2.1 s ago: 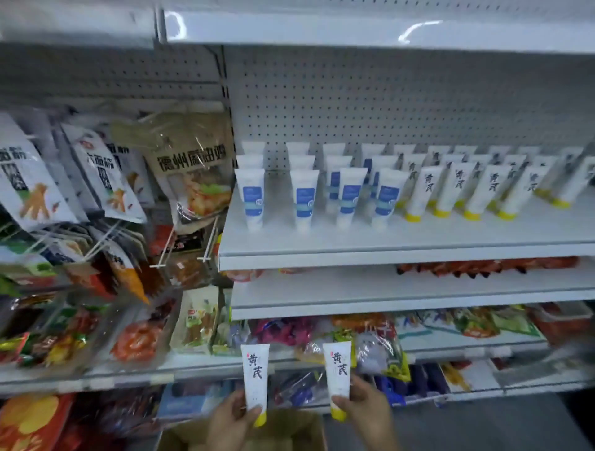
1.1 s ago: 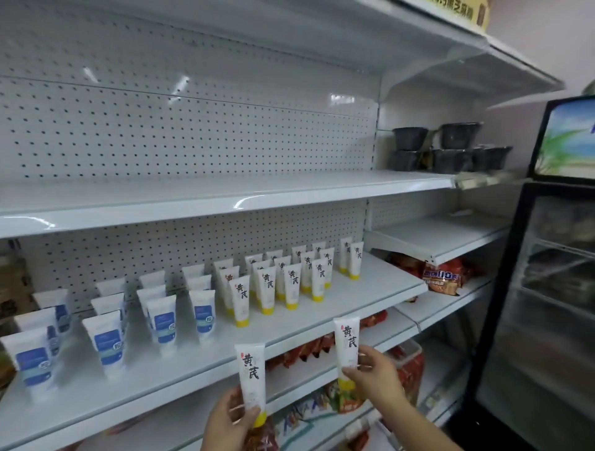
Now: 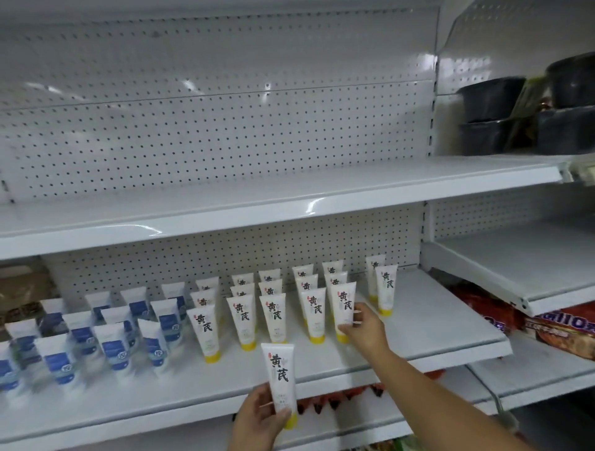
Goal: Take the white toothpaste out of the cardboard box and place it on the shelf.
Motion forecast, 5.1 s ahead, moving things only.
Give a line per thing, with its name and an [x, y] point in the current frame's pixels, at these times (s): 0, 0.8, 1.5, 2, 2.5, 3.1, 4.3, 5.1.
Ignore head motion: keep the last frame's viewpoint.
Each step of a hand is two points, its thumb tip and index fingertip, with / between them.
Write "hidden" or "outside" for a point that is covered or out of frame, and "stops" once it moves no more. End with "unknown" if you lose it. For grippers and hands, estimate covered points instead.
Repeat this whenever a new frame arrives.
white tube with yellow cap: [282, 383] [305, 370] [395, 310] [398, 299] stops
left hand: [288, 423]/[280, 393] [314, 403]/[305, 377] [402, 332]/[392, 318] [405, 319]/[396, 305] [403, 319]/[392, 307] [401, 320]/[389, 307] [343, 295]/[342, 288] [344, 292]/[347, 286]
right hand: [342, 331]/[348, 312] [357, 324]/[360, 308] [401, 292]/[397, 278] [407, 289]/[402, 273] [402, 291]/[397, 277] [403, 291]/[399, 278] [401, 286]/[388, 278] [400, 285]/[390, 282]

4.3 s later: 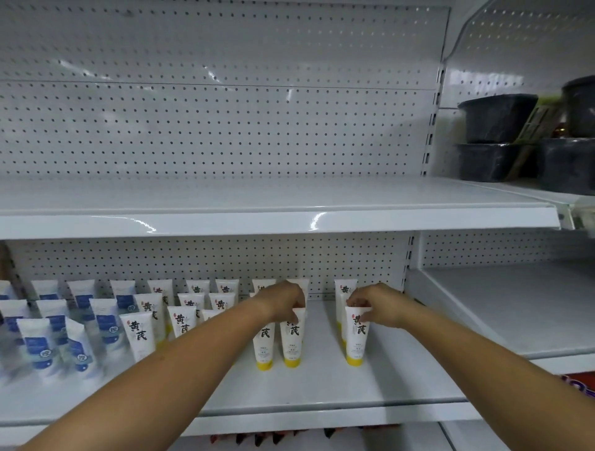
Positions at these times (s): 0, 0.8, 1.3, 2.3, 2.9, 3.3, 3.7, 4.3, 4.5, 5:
white tube with yellow cap: [183, 322] [183, 322] [183, 322] [183, 322] [183, 322] [183, 322] [183, 322] [183, 322] [183, 322] [173, 333]
white tube with yellow cap: [211, 315] [211, 315] [211, 315] [211, 315] [211, 315] [211, 315] [211, 315] [211, 315] [211, 315] [206, 337]
left hand: [295, 321]/[296, 313] [298, 318]/[303, 311] [302, 302]/[304, 292] [297, 306]/[301, 297] [263, 282]/[268, 273] [256, 310]/[265, 299] [255, 306]/[265, 298] [208, 262]/[215, 256] [184, 282]/[193, 274] [179, 324]/[190, 312]
right hand: [362, 320]/[351, 308] [363, 319]/[354, 312] [363, 278]/[359, 270] [354, 302]/[345, 301] [320, 268]/[316, 261] [294, 306]/[287, 290] [303, 306]/[292, 302] [283, 262]/[276, 257] [238, 268]/[235, 263] [202, 325]/[205, 307]

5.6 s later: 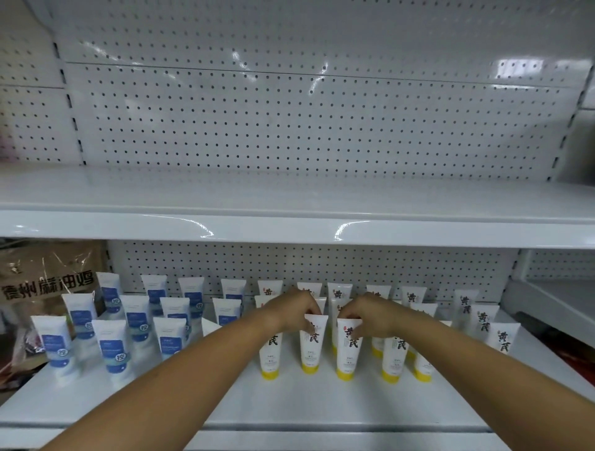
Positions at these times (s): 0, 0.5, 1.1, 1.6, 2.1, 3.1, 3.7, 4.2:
white tube with blue label: [211, 328] [211, 328] [216, 352] [217, 354] [218, 353] stops
left hand: [312, 332]/[318, 322] [304, 306]/[310, 290] [208, 340]/[225, 318] [217, 339]/[226, 327] [222, 342]/[223, 331] [199, 294]/[204, 282] [301, 308]/[303, 297] [324, 324]/[326, 315]
right hand: [353, 336]/[341, 326] [350, 309]/[343, 289] [276, 316]/[269, 298] [261, 332]/[257, 319] [264, 330]/[258, 322] [302, 282]/[300, 275] [387, 312]/[381, 299] [353, 326]/[346, 308]

